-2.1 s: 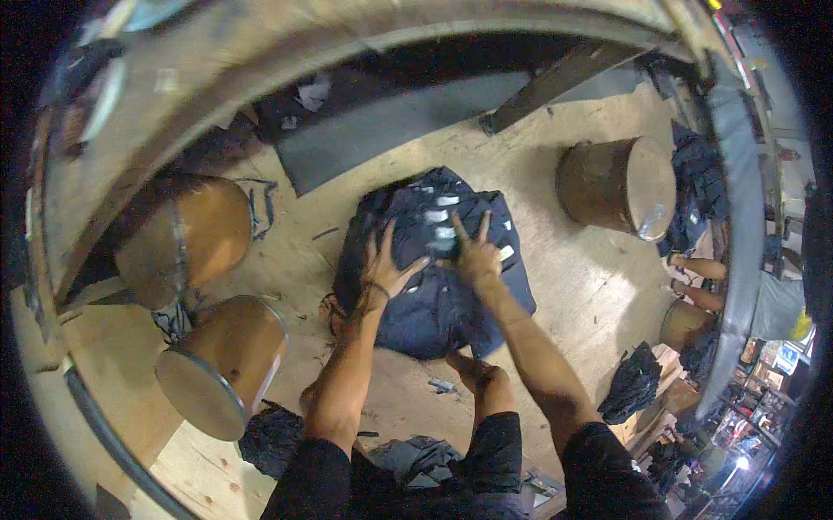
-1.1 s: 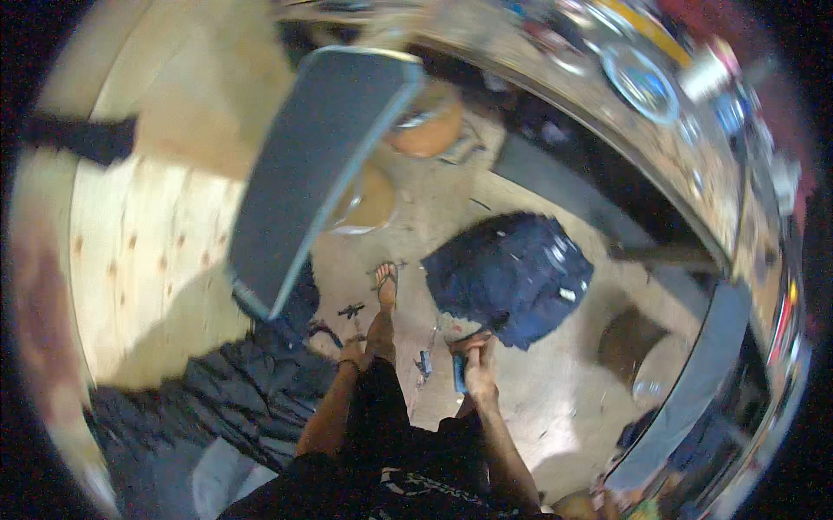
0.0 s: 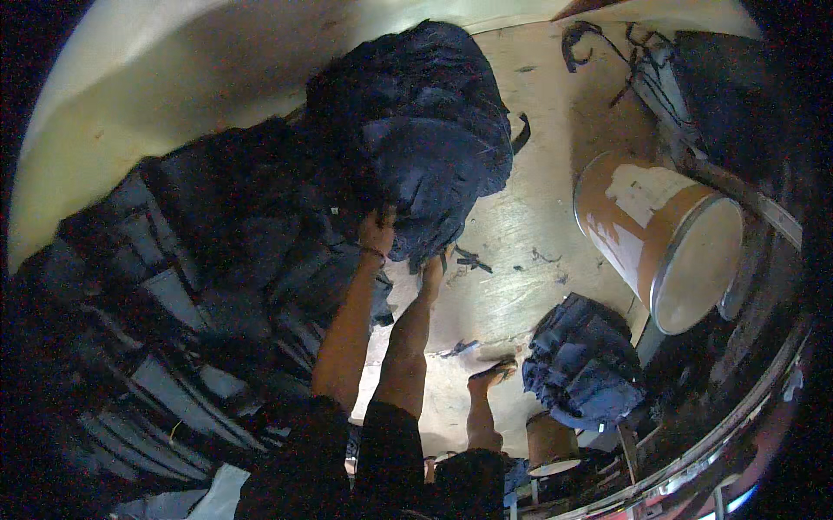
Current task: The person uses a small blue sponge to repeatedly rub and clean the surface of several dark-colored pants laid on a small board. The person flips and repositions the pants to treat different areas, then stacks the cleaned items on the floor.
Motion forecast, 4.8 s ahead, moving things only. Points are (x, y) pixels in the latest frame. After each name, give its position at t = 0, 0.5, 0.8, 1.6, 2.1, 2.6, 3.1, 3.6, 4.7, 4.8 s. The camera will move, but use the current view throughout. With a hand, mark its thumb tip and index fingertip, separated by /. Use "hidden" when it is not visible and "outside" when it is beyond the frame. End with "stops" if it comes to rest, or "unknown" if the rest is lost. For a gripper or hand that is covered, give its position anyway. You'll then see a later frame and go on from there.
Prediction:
bundle of dark pants: (427, 169) (581, 362) (710, 392) (694, 272) (698, 271) (730, 288) (694, 263) (692, 260) (686, 262) (701, 265)
left hand: (391, 214)/(380, 214) (454, 359)/(468, 381) (693, 435)/(706, 445) (711, 267)/(699, 243) (705, 244)/(692, 234) (735, 263)/(723, 238) (709, 260)/(697, 235) (693, 271)/(681, 269) (721, 285)/(719, 225) (734, 301)/(725, 249)
right hand: (759, 428)/(767, 426) (739, 434)/(747, 432) (737, 435)/(743, 434) (733, 430)/(742, 429) (729, 435)/(740, 431) (738, 394)/(735, 394) (763, 431)/(760, 429) (701, 302)/(691, 305) unknown

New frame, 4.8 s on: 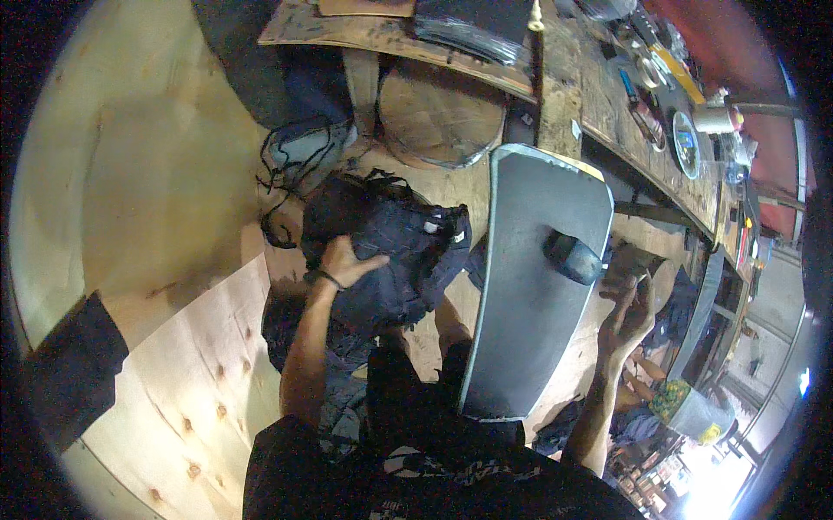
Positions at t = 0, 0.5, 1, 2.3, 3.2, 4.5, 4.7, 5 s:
bundle of dark pants: (384, 250) (386, 244) (376, 249) (337, 300) stops
bundle of dark pants: (286, 328) (286, 328) (286, 328) (324, 328) (325, 327) (369, 236) (350, 227) (354, 222)
left hand: (383, 264)/(360, 244) (375, 264)/(332, 250) (462, 225)/(448, 207) (319, 352)/(312, 352) (304, 350)/(304, 355) (384, 266)/(380, 249) (394, 248)/(390, 228) (348, 311)/(326, 308)
right hand: (628, 277)/(629, 261) (637, 146)/(642, 139) (587, 257)/(573, 237) (426, 309)/(430, 297) (432, 308)/(436, 292) (479, 237)/(485, 224) (409, 243)/(409, 229) (388, 191)/(388, 169)

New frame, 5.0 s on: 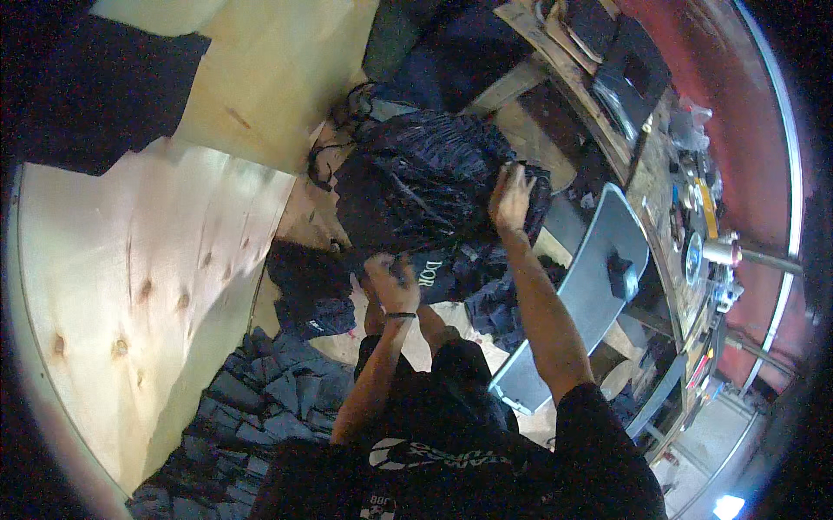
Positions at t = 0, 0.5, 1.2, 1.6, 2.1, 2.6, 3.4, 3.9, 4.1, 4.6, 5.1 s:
bundle of dark pants: (436, 188) (427, 183) (431, 188) (452, 239) (328, 273) (442, 249) (462, 215) (429, 224) (427, 229) (430, 225) (429, 233)
left hand: (404, 257)/(384, 244) (467, 175)/(458, 152) (492, 221)/(477, 216) (395, 254)/(389, 235) (188, 260)/(199, 271) (459, 138)/(448, 132) (457, 231)/(461, 202) (465, 252)/(450, 233) (465, 250)/(454, 234) (443, 251)/(442, 249) (441, 254)/(439, 245)
right hand: (498, 175)/(505, 161) (525, 153)/(530, 155) (522, 156)/(528, 150) (503, 157)/(504, 145) (402, 317)/(411, 303) (484, 305)/(505, 294) (506, 215)/(507, 213) (515, 186)/(514, 177) (513, 212)/(516, 203) (469, 254)/(473, 248) (510, 250)/(515, 240)

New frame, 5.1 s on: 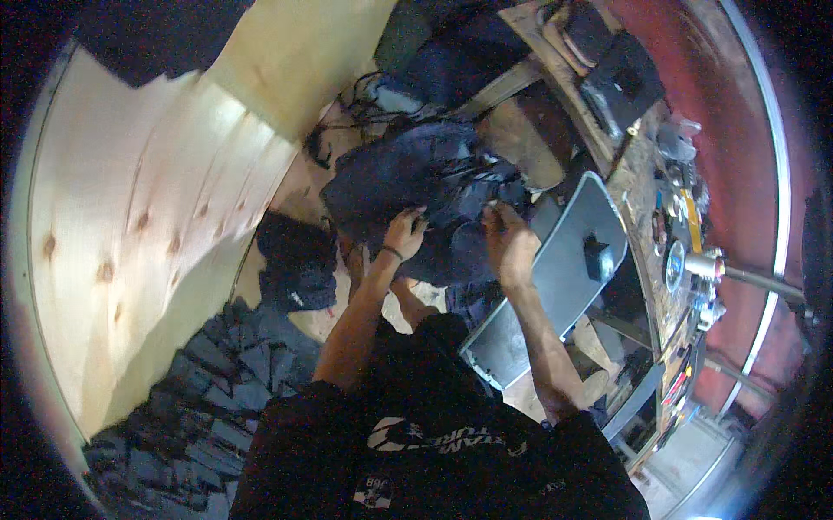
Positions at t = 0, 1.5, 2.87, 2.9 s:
single pair of navy pants: (456, 208) (413, 350) (527, 271) (525, 272)
left hand: (425, 227)/(424, 219) (396, 367)/(390, 364) (559, 272)/(566, 240) (554, 273)/(553, 239)
right hand: (488, 219)/(494, 212) (427, 409)/(433, 386) (531, 300)/(518, 308) (532, 300)/(519, 308)

